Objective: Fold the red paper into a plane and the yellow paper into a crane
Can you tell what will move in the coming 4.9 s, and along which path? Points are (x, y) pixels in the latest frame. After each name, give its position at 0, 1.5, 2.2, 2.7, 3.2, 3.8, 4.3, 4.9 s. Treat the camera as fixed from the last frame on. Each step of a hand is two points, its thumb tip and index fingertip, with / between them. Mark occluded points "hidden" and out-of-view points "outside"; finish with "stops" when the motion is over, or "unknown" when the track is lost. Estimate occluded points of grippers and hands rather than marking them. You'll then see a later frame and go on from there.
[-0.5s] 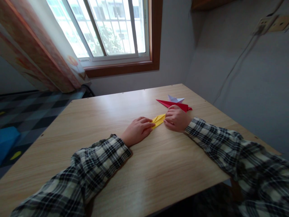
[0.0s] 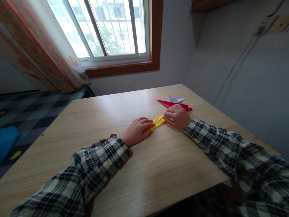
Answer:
yellow folded origami paper: (158, 122) (156, 127) (155, 127) (155, 127) (155, 127) (155, 127) (155, 111) (153, 118)
left hand: (153, 131)/(156, 126) (151, 127)/(153, 127) (150, 125)/(154, 124) (152, 127)/(153, 125) (153, 129)/(152, 125) (153, 129)/(152, 129) (149, 123)/(138, 102) (155, 124)/(155, 124)
right hand: (163, 117)/(165, 118) (160, 124)/(160, 126) (159, 123)/(156, 123) (158, 125)/(155, 124) (158, 125)/(156, 124) (157, 127)/(157, 127) (160, 116)/(161, 116) (156, 120)/(154, 119)

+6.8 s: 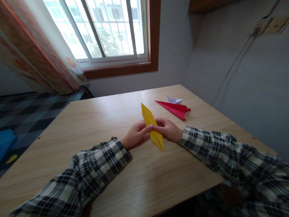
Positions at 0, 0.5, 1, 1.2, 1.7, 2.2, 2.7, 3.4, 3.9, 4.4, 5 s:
yellow folded origami paper: (152, 127) (152, 127) (152, 128) (153, 129) (153, 131) (154, 134) (154, 136) (154, 138) (153, 139) (154, 141) (154, 145)
left hand: (153, 126)/(156, 128) (153, 124)/(156, 128) (153, 126)/(155, 130) (154, 127)/(154, 133) (154, 126)/(156, 131) (156, 129)/(154, 136) stops
right hand: (150, 128)/(148, 126) (151, 128)/(147, 127) (152, 124)/(147, 130) (152, 126)/(147, 131) (152, 127)/(150, 134) (152, 126)/(149, 133) (152, 126)/(149, 133) (152, 125)/(151, 132) stops

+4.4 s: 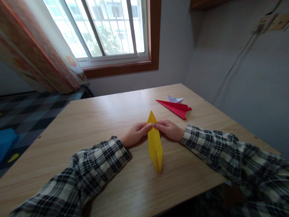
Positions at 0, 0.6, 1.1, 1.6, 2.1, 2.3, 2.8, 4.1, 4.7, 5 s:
yellow folded origami paper: (154, 140) (155, 145) (158, 151) (159, 151) (160, 151) (160, 151) (157, 142) (152, 120) stops
left hand: (154, 125)/(155, 132) (154, 128)/(155, 134) (155, 127)/(154, 135) (155, 127)/(154, 135) (152, 123)/(150, 132) (152, 123)/(149, 132) (146, 116)/(145, 126) (150, 123)/(148, 129) (151, 125)/(156, 125) (151, 125)/(156, 125)
right hand: (152, 125)/(153, 132) (152, 125)/(152, 133) (151, 132)/(152, 138) (150, 132)/(150, 137) (150, 133)/(156, 137) (150, 133)/(156, 137) (151, 133)/(153, 138) (153, 121)/(149, 126) (153, 122)/(150, 123) (153, 123)/(154, 109)

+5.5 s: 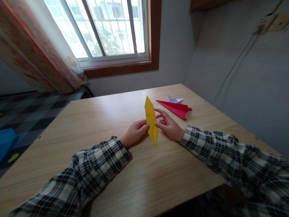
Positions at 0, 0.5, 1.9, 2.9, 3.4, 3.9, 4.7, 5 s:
right hand: (155, 124)/(154, 110) (154, 124)/(155, 117) (154, 125)/(154, 119) (154, 125)/(150, 121) (154, 124)/(150, 122) (156, 124)/(151, 123) (157, 124)/(153, 123) (157, 124)/(153, 124)

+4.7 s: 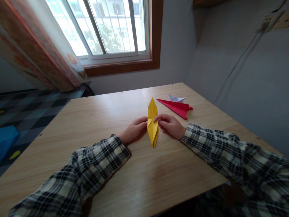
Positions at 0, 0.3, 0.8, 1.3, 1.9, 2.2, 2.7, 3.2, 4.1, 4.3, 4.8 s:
yellow folded origami paper: (153, 123) (153, 122) (152, 123) (152, 122) (152, 123) (152, 124) (152, 126) (152, 123) (151, 119) (152, 118) (152, 116)
left hand: (151, 124)/(157, 122) (149, 121)/(157, 123) (154, 125)/(157, 123) (154, 124)/(156, 122) (154, 125)/(156, 122) (153, 122)/(156, 124) (154, 125)/(156, 125) (152, 122)/(154, 124) (152, 120)/(153, 122) (153, 122)/(153, 123) (152, 122)/(151, 123)
right hand: (157, 123)/(153, 122) (157, 123)/(153, 123) (157, 124)/(154, 124) (157, 119)/(159, 119) (153, 121)/(156, 127) (153, 123)/(157, 129) (152, 125)/(155, 130) (152, 123)/(157, 129) (153, 122)/(157, 127) (154, 121)/(157, 126) (154, 121)/(156, 125)

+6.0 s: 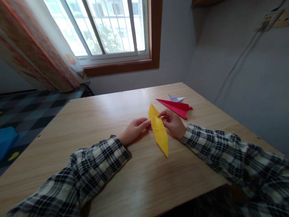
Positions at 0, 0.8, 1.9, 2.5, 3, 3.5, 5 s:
yellow folded origami paper: (158, 128) (153, 126) (152, 116) (152, 115) (152, 116) (151, 117) (155, 130)
left hand: (152, 121)/(152, 129) (150, 120)/(147, 124) (150, 122)/(150, 125) (152, 123)/(152, 126) (153, 123)/(154, 127) (153, 123)/(153, 127) (156, 132)/(152, 138)
right hand: (156, 120)/(158, 118) (156, 126)/(150, 118) (155, 122)/(156, 123) (155, 122)/(159, 120) (155, 124)/(160, 121) (155, 125)/(159, 120) (154, 125)/(154, 124)

